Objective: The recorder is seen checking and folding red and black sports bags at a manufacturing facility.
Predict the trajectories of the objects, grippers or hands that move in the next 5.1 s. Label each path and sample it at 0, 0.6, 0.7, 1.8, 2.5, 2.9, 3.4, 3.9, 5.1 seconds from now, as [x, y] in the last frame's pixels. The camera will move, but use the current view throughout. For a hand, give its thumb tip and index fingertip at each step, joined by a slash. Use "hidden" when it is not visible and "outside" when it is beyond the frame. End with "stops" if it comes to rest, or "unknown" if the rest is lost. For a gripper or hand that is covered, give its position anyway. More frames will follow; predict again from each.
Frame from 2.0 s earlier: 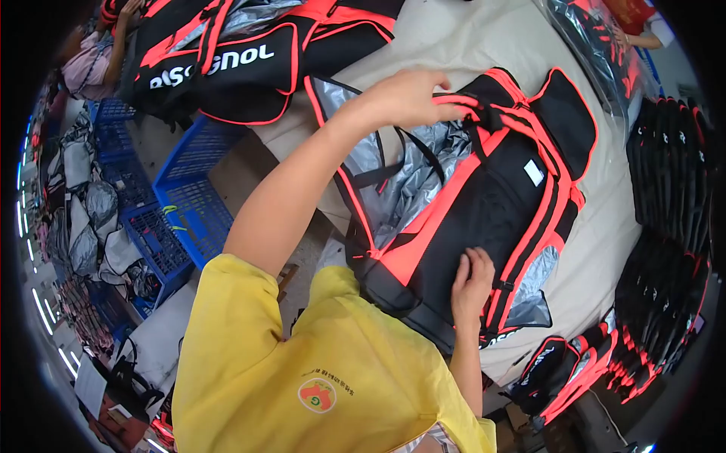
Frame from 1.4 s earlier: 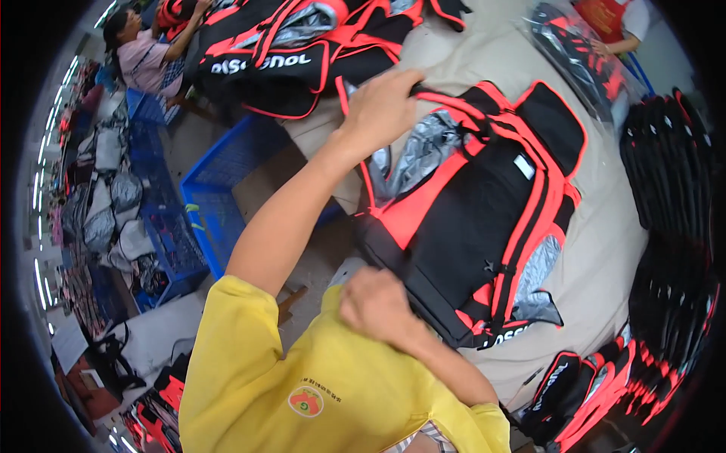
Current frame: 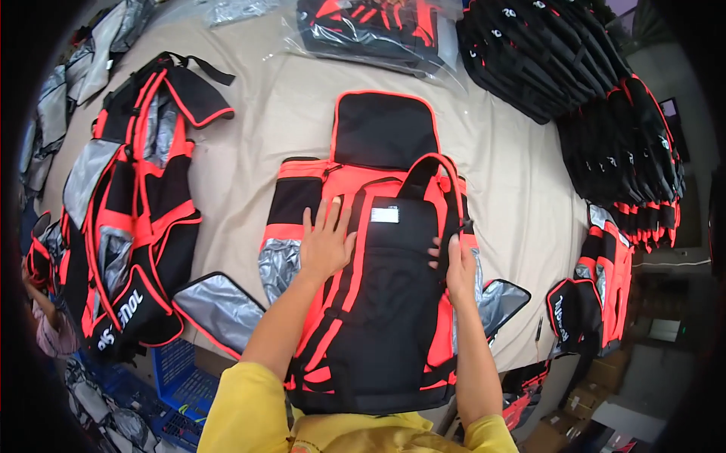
red and black sports bag: [380, 266] [378, 264] [378, 265] [379, 270] [381, 270] [374, 270] [371, 268] [372, 274] [382, 341]
left hand: [353, 235]/[346, 207] [343, 235]/[340, 206] [343, 234]/[340, 206] [328, 323]/[312, 294] [330, 318]/[314, 289] [327, 320]/[311, 289] [325, 320]/[307, 291] [333, 315]/[314, 285] [413, 284]/[404, 284]
right hand: [451, 239]/[444, 235] [460, 235]/[425, 233] [459, 235]/[425, 233] [471, 259]/[440, 259] [404, 345]/[402, 326] [423, 259]/[420, 259] [428, 266]/[429, 266] [495, 382]/[496, 388] [354, 400]/[364, 378]

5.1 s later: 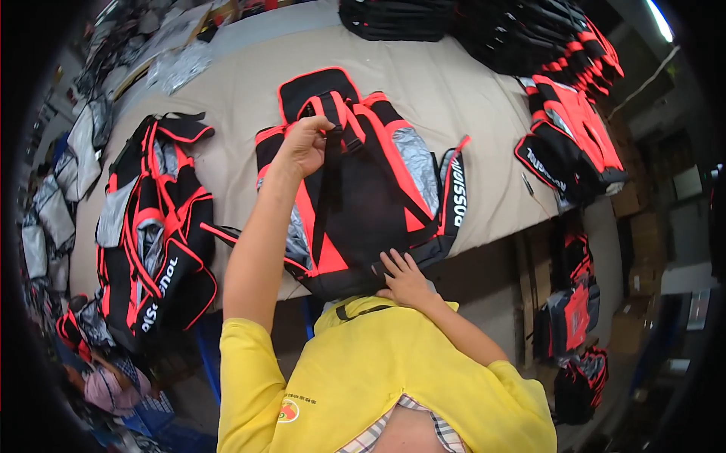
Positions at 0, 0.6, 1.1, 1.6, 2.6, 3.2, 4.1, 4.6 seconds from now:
left hand: [331, 119]/[326, 121] [337, 130]/[338, 130] [335, 215]/[327, 206] [428, 279]/[435, 250] [384, 257]/[381, 285] [387, 230]/[382, 213] [308, 242]/[313, 230] [287, 270]/[305, 244]
right hand: [377, 295]/[374, 266] [369, 285]/[379, 270] [467, 250]/[459, 250] [435, 256]/[429, 258] [442, 228]/[440, 232] [443, 242]/[438, 235] [436, 259]/[430, 245] [437, 251]/[430, 244]

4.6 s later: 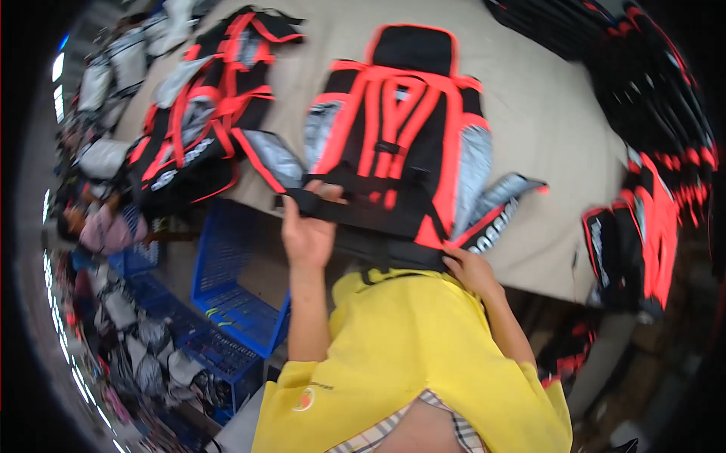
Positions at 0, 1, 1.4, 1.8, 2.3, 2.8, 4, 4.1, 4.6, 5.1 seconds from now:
red and black sports bag: [397, 147] [399, 148] [398, 151] [398, 149] [408, 135] [402, 133] [408, 149] [403, 149] [427, 130] [429, 125]
left hand: [287, 198]/[317, 182] [382, 240]/[389, 224] [334, 253]/[320, 214] [304, 227]/[311, 197] [366, 137]/[347, 142] [358, 140]/[343, 143] [314, 232]/[322, 223] [311, 234]/[318, 225] [321, 188]/[325, 175] [487, 156]/[461, 139]
right hand: [447, 261]/[446, 250] [426, 266]/[433, 269] [471, 268]/[477, 259] [445, 271]/[445, 239] [475, 157]/[486, 159] [465, 156]/[482, 156] [454, 407]/[595, 386] [555, 389]/[680, 334] [526, 173]/[521, 161] [515, 193]/[516, 206]

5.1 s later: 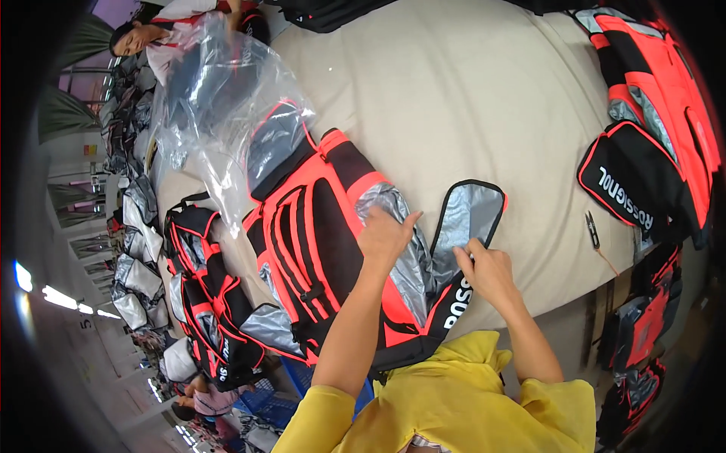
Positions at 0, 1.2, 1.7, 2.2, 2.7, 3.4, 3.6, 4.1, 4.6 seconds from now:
red and black sports bag: [329, 251] [362, 260] [346, 263] [335, 268] [339, 281] [331, 303] [245, 316] [338, 272] [341, 265]
left hand: [413, 216]/[376, 219] [348, 262]/[352, 258] [413, 346]/[409, 335] [438, 334]/[448, 319] [388, 367]/[376, 351] [288, 400]/[275, 395] [268, 398]/[273, 388] [352, 374]/[351, 368] [298, 330]/[284, 319]
right hand: [458, 251]/[470, 258] [495, 284]/[498, 294] [497, 276]/[499, 284] [506, 291]/[506, 297] [532, 292]/[531, 281] [363, 364]/[365, 342] [310, 431]/[294, 412] [394, 351]/[363, 330] [432, 302]/[441, 277]

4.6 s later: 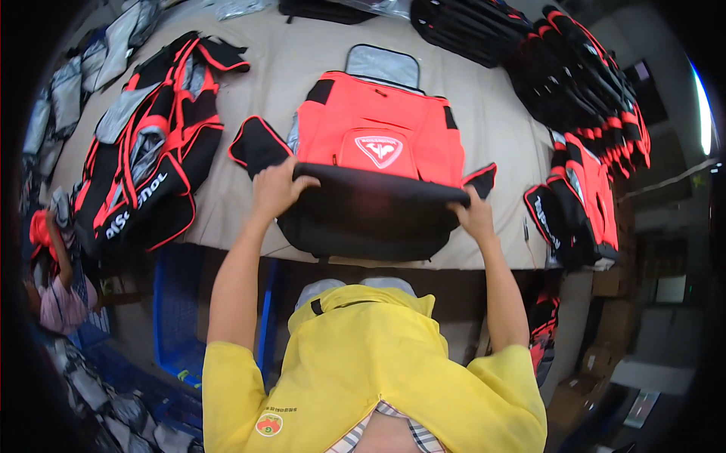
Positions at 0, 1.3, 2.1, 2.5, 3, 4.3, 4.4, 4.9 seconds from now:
red and black sports bag: [378, 156] [377, 163] [370, 161] [373, 161] [375, 169] [375, 182] [374, 181] [389, 182]
left hand: [318, 181]/[294, 169] [358, 259]/[361, 232] [358, 256]/[364, 233] [357, 254]/[364, 231] [347, 255]/[349, 233] [379, 294]/[388, 290] [394, 304]/[400, 299] [392, 303]/[397, 297]
right hand: [448, 207]/[459, 192] [423, 220]/[429, 207] [325, 202]/[328, 195] [389, 148]/[404, 139] [399, 285]/[385, 273] [403, 305]/[403, 298] [402, 305]/[399, 298] [394, 306]/[389, 301]

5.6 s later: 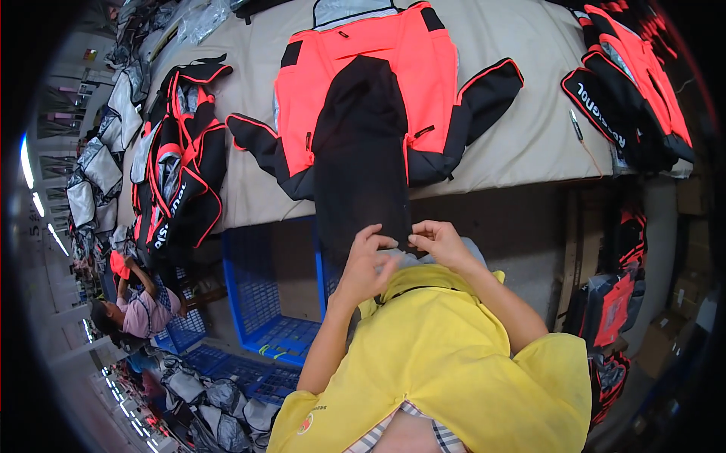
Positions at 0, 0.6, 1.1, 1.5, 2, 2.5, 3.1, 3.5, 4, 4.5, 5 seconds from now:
left hand: [393, 257]/[394, 252] [396, 219]/[397, 207] [401, 217]/[403, 210] [403, 215]/[403, 209] [398, 223]/[397, 219] [401, 222]/[403, 214] [400, 199]/[402, 195] [391, 214]/[406, 207] [398, 214]/[407, 207] [400, 210]/[406, 192] [400, 235]/[397, 216]
right hand: [410, 240]/[406, 236] [408, 218]/[407, 213] [408, 224]/[410, 216] [410, 224]/[409, 218] [409, 224]/[408, 219] [410, 223]/[410, 218] [410, 223]/[409, 218] [409, 223]/[408, 224] [411, 221]/[409, 225] [413, 221]/[411, 223] [410, 209]/[417, 208]

